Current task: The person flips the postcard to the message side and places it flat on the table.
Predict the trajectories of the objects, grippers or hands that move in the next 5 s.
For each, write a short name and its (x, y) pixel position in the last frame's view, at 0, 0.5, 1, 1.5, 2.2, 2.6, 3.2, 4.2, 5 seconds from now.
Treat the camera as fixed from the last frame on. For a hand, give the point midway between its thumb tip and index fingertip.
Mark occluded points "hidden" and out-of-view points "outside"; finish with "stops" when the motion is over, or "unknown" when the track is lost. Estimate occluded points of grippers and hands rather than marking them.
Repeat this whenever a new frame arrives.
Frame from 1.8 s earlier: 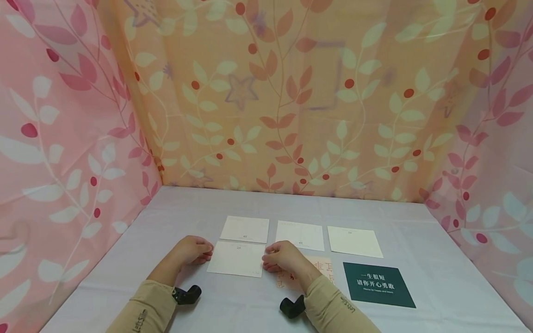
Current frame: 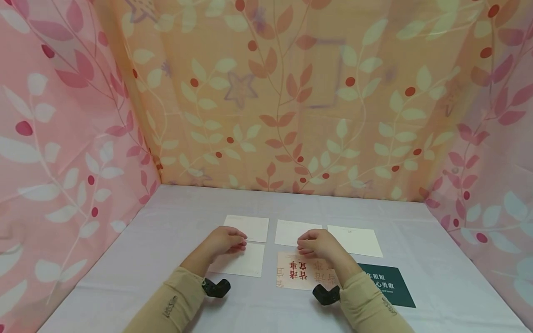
left hand: (243, 241) (259, 243) (270, 246) (274, 249) (276, 250) (276, 250) (276, 249) (279, 249) (281, 253)
right hand: (297, 243) (308, 243) (319, 245) (328, 249) (330, 254) unknown

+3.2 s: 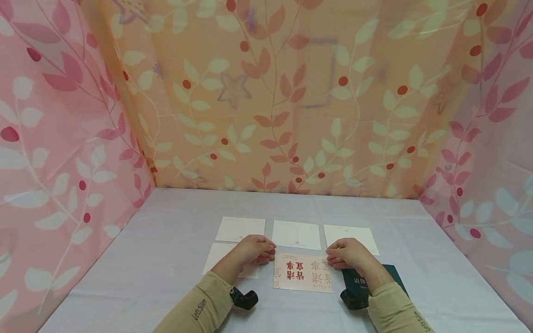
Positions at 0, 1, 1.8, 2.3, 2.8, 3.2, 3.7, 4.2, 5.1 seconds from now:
pink postcard with red characters: (303, 272) (303, 270) (304, 270) (302, 269) (300, 265) (301, 262) (300, 256) (300, 254) (298, 248)
left hand: (273, 250) (276, 250) (278, 254) (276, 254) (275, 251) (276, 249) (274, 244) (273, 242) (273, 238)

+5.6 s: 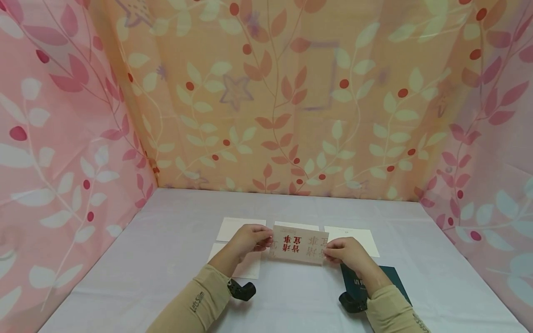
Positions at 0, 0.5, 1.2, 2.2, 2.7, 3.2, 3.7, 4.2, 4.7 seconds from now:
pink postcard with red characters: (299, 246) (298, 245) (297, 249) (295, 253) (295, 254) (296, 258) (297, 261) stops
left hand: (273, 236) (271, 238) (269, 245) (268, 249) (270, 251) (270, 255) stops
right hand: (323, 252) (322, 252) (320, 254) (318, 257) (321, 257) (322, 261) stops

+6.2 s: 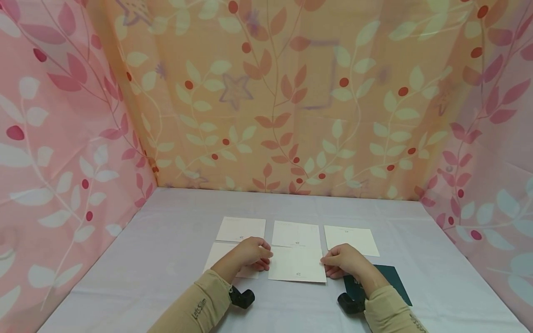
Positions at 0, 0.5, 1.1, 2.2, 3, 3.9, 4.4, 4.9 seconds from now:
left hand: (271, 256) (271, 256) (271, 256) (293, 250) (320, 256) (336, 262) stops
right hand: (321, 266) (322, 266) (322, 265) (336, 257) (369, 255) (394, 264) stops

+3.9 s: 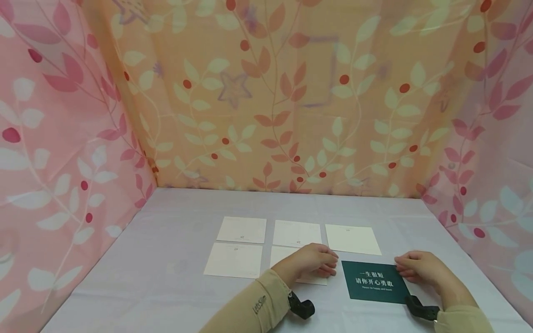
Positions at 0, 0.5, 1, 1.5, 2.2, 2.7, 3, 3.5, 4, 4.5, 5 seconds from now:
dark green postcard with white text: (376, 282) (375, 282) (373, 283) (373, 283) (374, 283) (374, 282) (375, 282) (376, 283) (375, 282) (372, 277) (369, 274)
left hand: (337, 262) (340, 261) (340, 261) (341, 260) (342, 259) (343, 259) (343, 260) (347, 266) (349, 271) (346, 266) (342, 262)

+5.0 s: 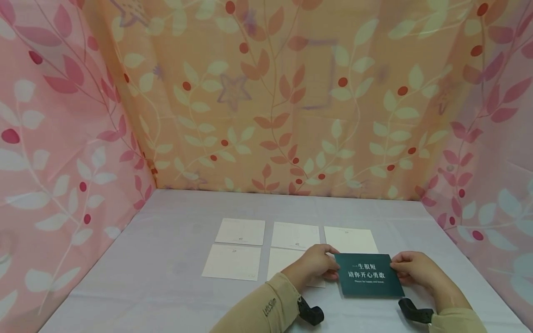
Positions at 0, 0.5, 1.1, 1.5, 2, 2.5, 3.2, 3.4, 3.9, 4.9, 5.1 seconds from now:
dark green postcard with white text: (367, 276) (365, 271) (363, 263) (363, 261) (362, 258) (362, 256) (361, 253) (361, 253) (360, 257) (362, 264) (361, 265)
left hand: (340, 264) (338, 263) (336, 265) (335, 263) (335, 259) (333, 258) (333, 256) (332, 256) (331, 261) stops
right hand: (391, 267) (391, 265) (391, 260) (392, 258) (392, 260) (393, 257) (391, 254) (390, 255) (389, 258) (390, 269) (389, 270)

